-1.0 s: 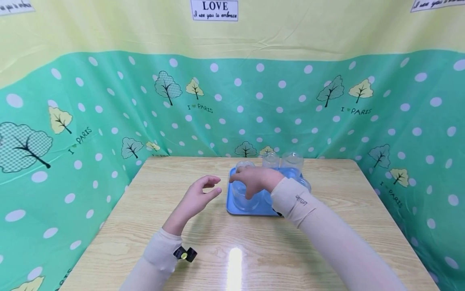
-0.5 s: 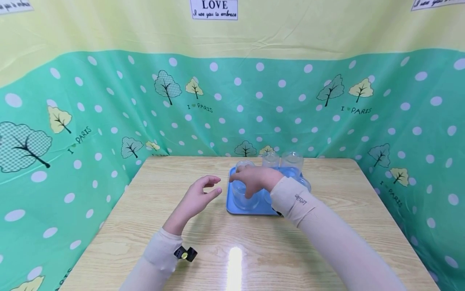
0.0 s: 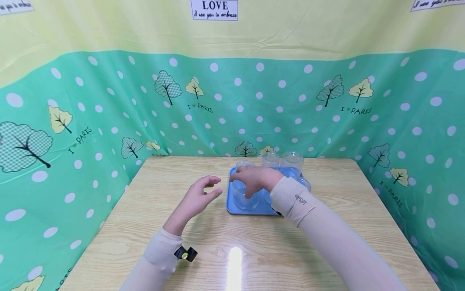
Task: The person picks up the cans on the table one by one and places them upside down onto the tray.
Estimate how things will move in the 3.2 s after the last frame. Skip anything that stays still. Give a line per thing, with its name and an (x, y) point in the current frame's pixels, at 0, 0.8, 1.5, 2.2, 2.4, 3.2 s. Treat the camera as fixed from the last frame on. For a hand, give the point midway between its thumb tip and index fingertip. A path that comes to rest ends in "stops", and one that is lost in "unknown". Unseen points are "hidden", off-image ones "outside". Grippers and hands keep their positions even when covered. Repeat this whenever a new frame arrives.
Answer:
left hand: (218, 186) (222, 190) (227, 194) stops
right hand: (235, 191) (234, 190) (242, 187) (251, 187) (255, 187) (270, 188)

